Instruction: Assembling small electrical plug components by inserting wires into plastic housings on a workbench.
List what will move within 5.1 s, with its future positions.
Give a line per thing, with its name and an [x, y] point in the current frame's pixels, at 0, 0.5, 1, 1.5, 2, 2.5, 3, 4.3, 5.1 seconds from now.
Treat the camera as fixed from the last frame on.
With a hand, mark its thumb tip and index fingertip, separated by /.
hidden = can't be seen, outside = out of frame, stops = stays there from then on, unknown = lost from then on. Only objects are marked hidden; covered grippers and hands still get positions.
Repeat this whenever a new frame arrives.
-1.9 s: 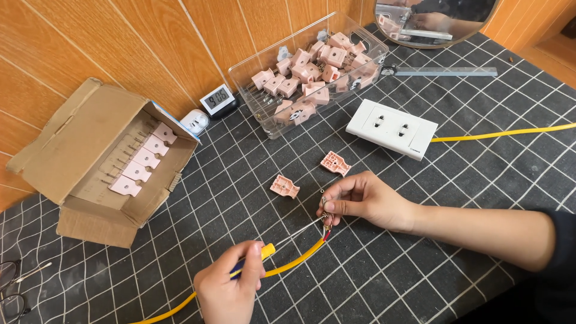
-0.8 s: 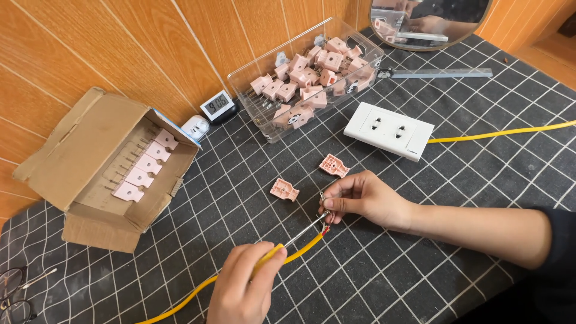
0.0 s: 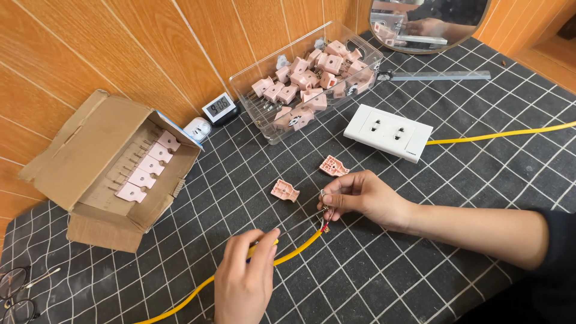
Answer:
yellow and blue screwdriver: [268, 244] [294, 278] [287, 272] [283, 270] [280, 269] [283, 277] [287, 284] [286, 279] [281, 265]
yellow cable with wired prongs: [281, 260] [268, 264] [265, 262] [261, 262] [260, 261] [264, 265] stops
small brass terminal piece: hidden [325, 229] [325, 229] [325, 229] [324, 227] [321, 202] [321, 203] [322, 213] [321, 213]
left hand: [270, 245]/[278, 232] [300, 256]/[296, 248] [292, 252]/[289, 244] [289, 250]/[285, 243] [287, 248]/[283, 242] [291, 252]/[288, 248] [296, 255]/[293, 251] [293, 255]/[292, 250] [300, 263]/[280, 238]
right hand: [325, 202]/[320, 203] [325, 210]/[322, 207] [324, 208]/[317, 201] [322, 212]/[318, 205] [319, 233]/[323, 220] [323, 203]/[323, 201] [328, 199]/[323, 199] [326, 206]/[320, 213] [326, 209]/[321, 207]

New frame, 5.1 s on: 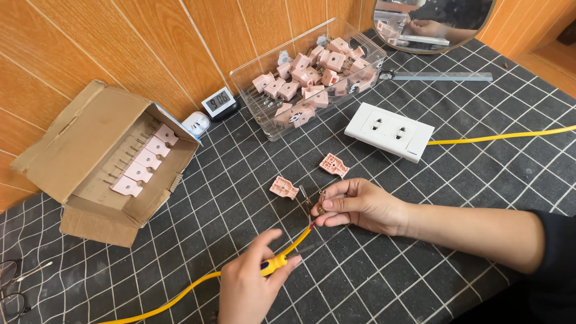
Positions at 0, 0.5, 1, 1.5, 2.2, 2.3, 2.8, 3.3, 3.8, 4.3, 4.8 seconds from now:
yellow and blue screwdriver: [279, 261] [260, 245] [268, 239] [269, 241] [266, 236] [254, 225] [234, 227] stops
yellow cable with wired prongs: [261, 264] [271, 259] [274, 253] [272, 257] [268, 259] [262, 262] [272, 265] [263, 269] stops
pink ribbed plug housing half: [334, 165] [334, 165] [334, 165] [334, 165] [334, 165] [334, 165] [334, 165] [334, 165] [329, 168] [330, 173] [321, 200]
left hand: [298, 260]/[278, 234] [252, 247]/[256, 243] [261, 248]/[277, 249] [266, 250]/[268, 233] [267, 245]/[266, 228] [255, 232]/[253, 219] [271, 238]/[266, 222] [290, 253]/[295, 242] [292, 252]/[296, 243] [295, 258]/[298, 244] [294, 255]/[300, 238]
right hand: [325, 206]/[320, 204] [326, 208]/[319, 202] [326, 205]/[320, 203] [326, 207]/[320, 204] [324, 207]/[319, 205] [324, 207]/[320, 206] [325, 226]/[321, 217] [343, 157]/[329, 153] [327, 177]/[321, 171] [334, 180]/[322, 155] [321, 212]/[305, 195]

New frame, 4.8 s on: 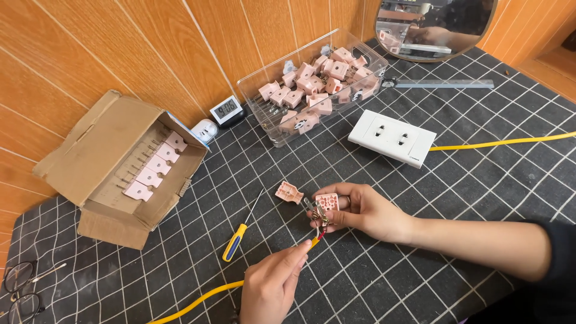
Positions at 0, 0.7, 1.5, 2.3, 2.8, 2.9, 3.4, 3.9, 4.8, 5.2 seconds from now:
yellow cable with wired prongs: [272, 270] [269, 270] [272, 272] [283, 278] [285, 277] [284, 277] [281, 280] [296, 281] [294, 291] [294, 293]
pink ribbed plug housing half: [327, 204] [323, 208] [323, 212] [325, 214] [324, 212] [324, 212] [323, 220] [328, 225] [326, 231] [327, 233]
left hand: [300, 258]/[306, 241] [294, 253]/[305, 237] [295, 254]/[308, 238] [306, 262]/[317, 245] [309, 263]/[322, 244] [309, 264]/[323, 244] [318, 265]/[323, 247] [315, 216]/[310, 206] [317, 218]/[319, 215] [319, 220]/[319, 218]
right hand: [326, 216]/[311, 199] [325, 221]/[307, 211] [321, 223]/[309, 219] [323, 214]/[309, 209] [324, 213]/[308, 206] [326, 211]/[309, 206] [324, 218]/[308, 217] [325, 221]/[311, 230] [319, 231]/[310, 239] [320, 232]/[314, 242]

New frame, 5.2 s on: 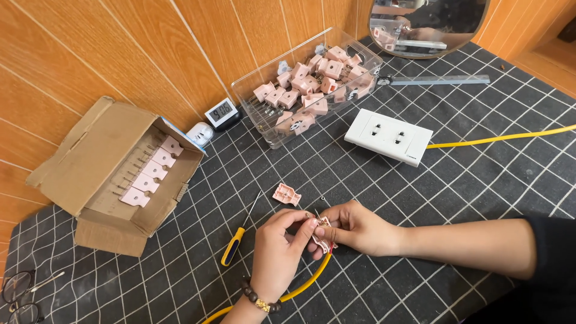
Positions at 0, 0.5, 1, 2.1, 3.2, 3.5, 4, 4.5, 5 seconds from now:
yellow cable with wired prongs: [291, 295] [285, 297] [283, 295] [279, 292] [277, 289] [277, 286] [291, 277] [288, 275] [269, 284]
pink ribbed plug housing half: [323, 234] [319, 232] [320, 230] [321, 227] [322, 224] stops
pink plug housing cover half: [286, 194] [289, 196] [295, 204] [289, 198] [294, 239] [290, 234] [297, 232] [299, 236] [312, 227]
left hand: [315, 221]/[314, 219] [295, 213]/[293, 193] [300, 227]/[298, 209] [292, 213]/[280, 205] [294, 253]/[307, 219] [300, 235]/[304, 217] [300, 242]/[310, 214] [312, 250]/[304, 214] [323, 238]/[310, 204]
right hand: [316, 233]/[310, 243] [315, 230]/[309, 238] [316, 228]/[308, 234] [316, 223]/[308, 231] [317, 220]/[307, 229] [318, 218]/[306, 227] [317, 216]/[305, 227] [318, 215]/[305, 224] [317, 217]/[310, 229]

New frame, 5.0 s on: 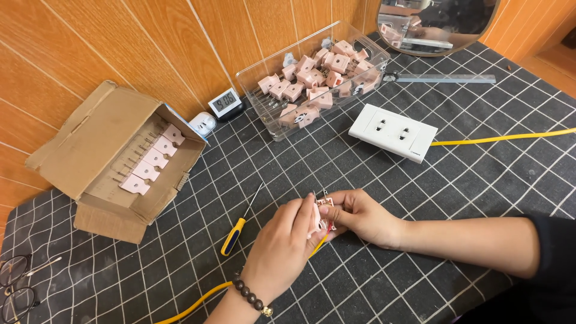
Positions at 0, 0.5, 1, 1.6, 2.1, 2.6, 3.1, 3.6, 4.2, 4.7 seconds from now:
yellow cable with wired prongs: [270, 274] [295, 269] [272, 280] [269, 273] [270, 272] [236, 279] [269, 279] [273, 292] [253, 310] [269, 274]
pink ribbed plug housing half: [326, 212] [326, 216] [327, 219] [326, 211] [331, 215] [324, 226] [336, 311] hidden hidden [316, 214]
pink plug housing cover half: [314, 220] [306, 211] [324, 215] [321, 210] [327, 212] [324, 221] [335, 313] hidden hidden [316, 216]
small metal screw: [325, 191] [325, 191] [325, 191] [325, 191] [325, 191] [325, 191] [325, 191] [316, 211] [292, 214] [301, 208]
left hand: [325, 230]/[313, 196] [318, 228]/[309, 200] [332, 233]/[324, 212] [319, 229]/[320, 215] [325, 233]/[326, 208] [328, 230]/[321, 211] [297, 207]/[299, 188] [308, 230]/[317, 217] [292, 220]/[294, 217] [302, 216]/[298, 206]
right hand: [320, 210]/[312, 221] [321, 211]/[317, 223] [322, 219]/[316, 224] [326, 229]/[308, 217] [320, 223]/[316, 221] [322, 241]/[308, 226] [332, 308]/[315, 297] outside outside [319, 229]/[301, 204]

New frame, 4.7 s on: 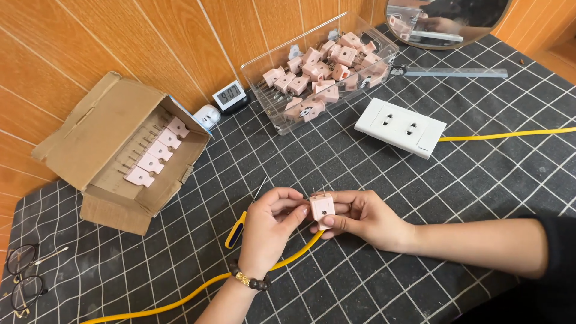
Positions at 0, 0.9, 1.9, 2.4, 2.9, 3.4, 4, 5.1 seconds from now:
yellow cable with wired prongs: [275, 266] [258, 305] [279, 267] [278, 269] [280, 271] [282, 264] [282, 273] [264, 259]
pink ribbed plug housing half: [322, 208] [334, 301] [323, 205] [322, 205] [320, 207] [320, 204] [317, 211] [324, 199]
pink plug housing cover half: [322, 210] [333, 299] [324, 204] [323, 204] [321, 206] [321, 203] [319, 212] [324, 199]
left hand: [308, 210]/[304, 200] [306, 210]/[305, 196] [309, 209]/[298, 205] [310, 214]/[301, 205] [317, 218]/[305, 203] [314, 213]/[307, 193] [311, 213]/[307, 194] [250, 230]/[250, 200]
right hand: [326, 222]/[307, 198] [342, 311]/[325, 293] [327, 212]/[314, 196] [326, 213]/[312, 200] [325, 217]/[312, 203] [326, 214]/[315, 198] [324, 222]/[311, 205] [326, 208]/[312, 196]

